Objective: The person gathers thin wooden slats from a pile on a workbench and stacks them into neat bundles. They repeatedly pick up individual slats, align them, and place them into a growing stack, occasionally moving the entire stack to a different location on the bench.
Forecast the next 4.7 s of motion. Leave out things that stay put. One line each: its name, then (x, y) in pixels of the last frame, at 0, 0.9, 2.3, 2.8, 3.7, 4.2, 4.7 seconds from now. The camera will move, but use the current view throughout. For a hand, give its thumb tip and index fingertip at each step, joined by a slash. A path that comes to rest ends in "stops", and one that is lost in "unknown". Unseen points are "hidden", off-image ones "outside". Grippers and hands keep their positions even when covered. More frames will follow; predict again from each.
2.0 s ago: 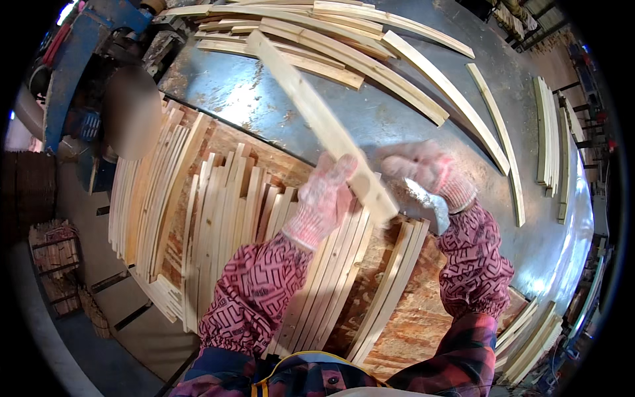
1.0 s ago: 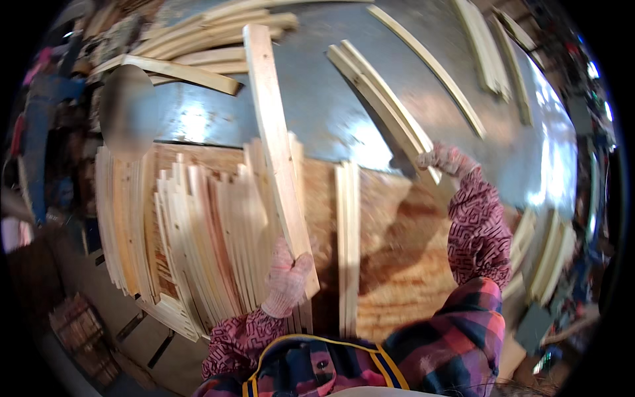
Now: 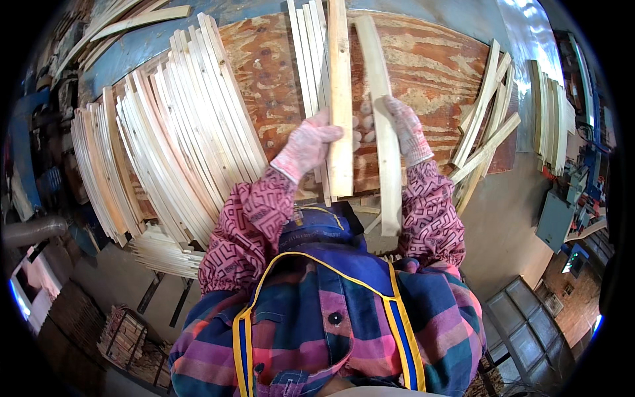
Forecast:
wide pale wooden slat: (339, 89) (238, 95) hidden hidden hidden hidden hidden
small bunch of thin slats: (311, 74) (311, 74) (324, 101) (338, 114) (340, 138) (336, 138) (334, 123)
pale greenish wooden slat: (383, 124) (380, 111) hidden hidden hidden hidden hidden
left hand: (346, 128)/(349, 105) (265, 141)/(242, 118) (197, 171)/(164, 163) (335, 142)/(311, 116) (311, 143)/(310, 123) (337, 134)/(329, 127) (335, 141)/(325, 126)
right hand: (382, 97)/(368, 103) (392, 96)/(370, 101) (318, 112)/(356, 85) (356, 114)/(351, 107) (366, 158)/(356, 148) (358, 141)/(344, 143) (339, 157)/(344, 138)

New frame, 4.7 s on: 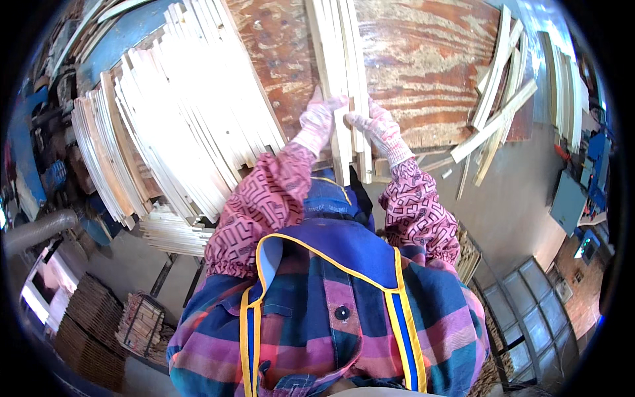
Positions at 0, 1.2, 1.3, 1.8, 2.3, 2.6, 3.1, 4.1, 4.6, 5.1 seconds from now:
small bunch of thin slats: (342, 79) (323, 79) (323, 79) (323, 79) (323, 79) (323, 79) (323, 79) (394, 39) (406, 43) (404, 62)
thin pale wooden slat: hidden (335, 36) (313, 38) (129, 209) (167, 178) (160, 176) hidden hidden hidden hidden
narrow bundle of slats: hidden hidden hidden hidden hidden hidden hidden hidden (166, 139) (151, 133)
left hand: (344, 100)/(333, 87) (274, 78)/(244, 54) (260, 68)/(237, 40) (171, 211)/(157, 220) (190, 175)/(190, 174) (182, 172)/(181, 168) (195, 226)/(193, 227) (176, 193)/(158, 197) (206, 149)/(167, 155) (162, 143)/(144, 139)
right hand: (350, 116)/(354, 98) (331, 50)/(332, 40) (314, 60)/(320, 35) (275, 29)/outside (319, 53)/(328, 28) (326, 87)/(336, 63) (350, 136)/(397, 128) (416, 114)/(427, 80) (414, 117)/(437, 91) (337, 101)/(355, 62)

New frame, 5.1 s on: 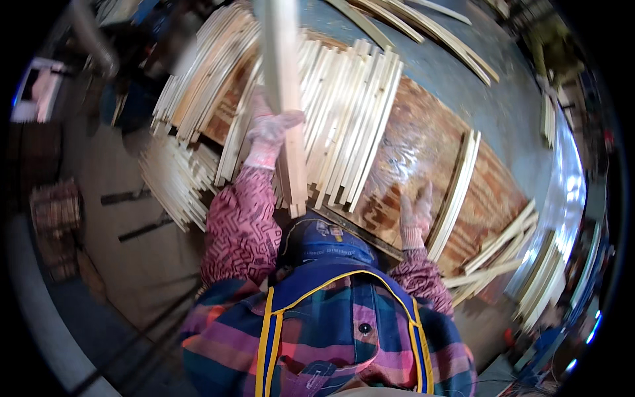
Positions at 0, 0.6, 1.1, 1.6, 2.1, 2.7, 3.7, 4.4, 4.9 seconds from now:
narrow bundle of slats: (285, 99) (358, 52) (431, 292) (523, 298) (543, 284) (543, 286) hidden hidden hidden
long thin wooden slat: hidden hidden hidden hidden hidden hidden (375, 135) (261, 221) (288, 176)
left hand: (292, 115)/(268, 96) (319, 149)/(299, 106) (419, 262)/(448, 268) (483, 290)/(499, 275) (474, 284)/(491, 272) (482, 289)/(491, 272) (307, 221)/(287, 208) (223, 201)/(226, 196) (256, 159)/(247, 157)
right hand: (404, 197)/(431, 182) (407, 223)/(439, 210) (418, 298)/(441, 280) (497, 312)/(511, 314) (531, 293)/(538, 294) (518, 288)/(527, 288) (359, 184)/(364, 179) (344, 246)/(339, 229) (348, 205)/(347, 196)

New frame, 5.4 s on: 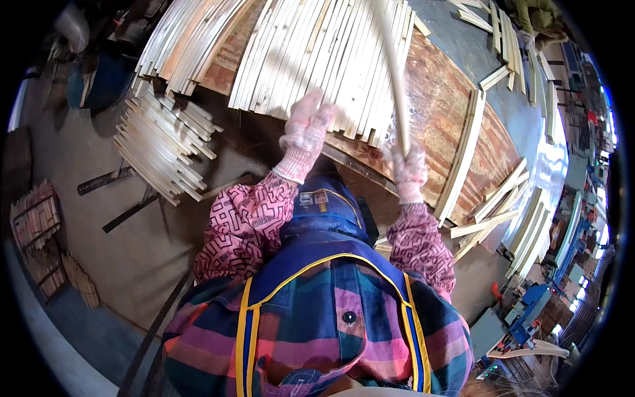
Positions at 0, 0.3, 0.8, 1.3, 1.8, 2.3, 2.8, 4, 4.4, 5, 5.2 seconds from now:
long thin wooden slat: (395, 79) (418, 93) (403, 86) hidden hidden hidden hidden hidden hidden hidden hidden
wide bundle of slats: (337, 65) (337, 65) (337, 65) (377, 74) (363, 70) (306, 59) (301, 62) (271, 90) (275, 107) (310, 132) (320, 129)
left hand: (296, 119)/(306, 104) (311, 126)/(302, 133) (333, 142)/(326, 145) (360, 85)/(336, 64) (341, 91)/(314, 54) (255, 52)/(257, 38) (261, 44)/(266, 35) (227, 101)/(233, 95) (245, 99)/(242, 92) (241, 150)/(259, 144) (259, 151)/(272, 131)
right hand: (393, 153)/(408, 143) (406, 104)/(414, 118) (402, 99)/(410, 101) (403, 101)/(424, 88) (384, 103)/(397, 87) (338, 69)/(351, 66) (348, 69)/(354, 72) (296, 109)/(330, 100) (305, 113)/(333, 105) (309, 175)/(328, 168) (320, 179)/(333, 169)

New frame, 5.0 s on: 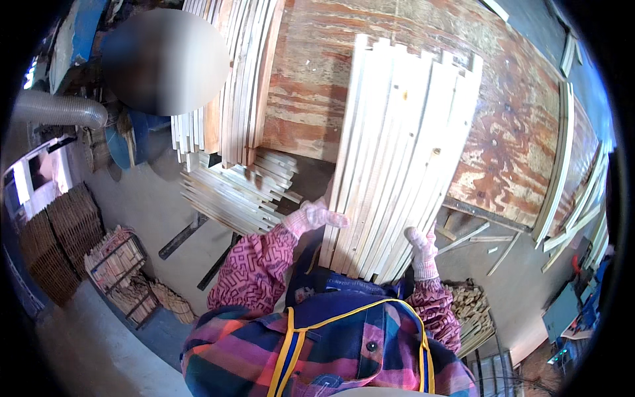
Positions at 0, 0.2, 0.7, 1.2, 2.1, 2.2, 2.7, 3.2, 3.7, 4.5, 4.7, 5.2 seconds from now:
wide bundle of slats: (397, 159) (411, 159) (481, 224) (539, 283) (568, 309) (573, 307) hidden (601, 258) hidden hidden hidden hidden
left hand: (327, 206)/(344, 190) (352, 214)/(357, 177) (368, 204)/(381, 199) (481, 263)/(514, 215) (561, 304)/(574, 280) (568, 301)/(580, 277) (598, 274)/(602, 254) (602, 245)/(601, 229) (604, 244)/(603, 228) unknown
right hand: (411, 228)/(426, 205) (424, 230)/(432, 206) (474, 273)/(486, 221) (481, 316)/(501, 293) (532, 318)/(536, 305) (539, 315)/(543, 305) (579, 294)/(579, 287) (583, 270)/(581, 262) (586, 265)/(583, 263) (593, 262)/(589, 253) (595, 260)/(592, 249) (598, 256)/(590, 259)

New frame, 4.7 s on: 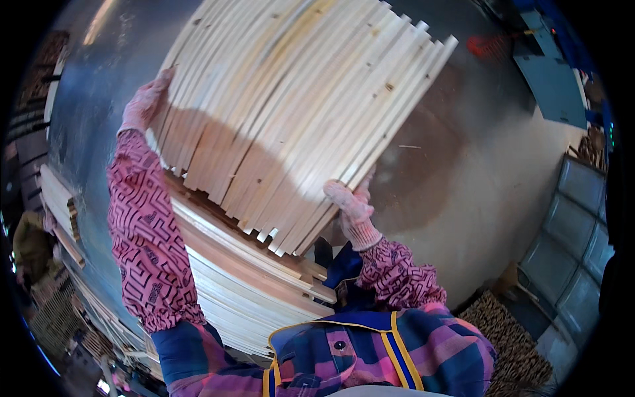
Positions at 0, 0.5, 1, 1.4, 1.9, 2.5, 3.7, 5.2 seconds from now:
wide bundle of slats: (332, 129) (355, 105) outside outside outside outside outside hidden
bunch of uneven wooden slats: (177, 356) (177, 356) (177, 356) (177, 356) (177, 356) (200, 341) (216, 339) outside
left hand: (168, 73)/(162, 81) (165, 72)/(162, 79) (477, 172)/(452, 141) (440, 313)/(419, 304) (369, 366)/(364, 360) (276, 393)/(270, 389) (233, 364)/(223, 351) outside
right hand: (343, 193)/(326, 178) (348, 149)/(387, 127) (461, 98)/(453, 102) (438, 284)/(411, 270) (339, 363)/(329, 354) (202, 350)/(212, 350) (236, 360)/(235, 342) outside

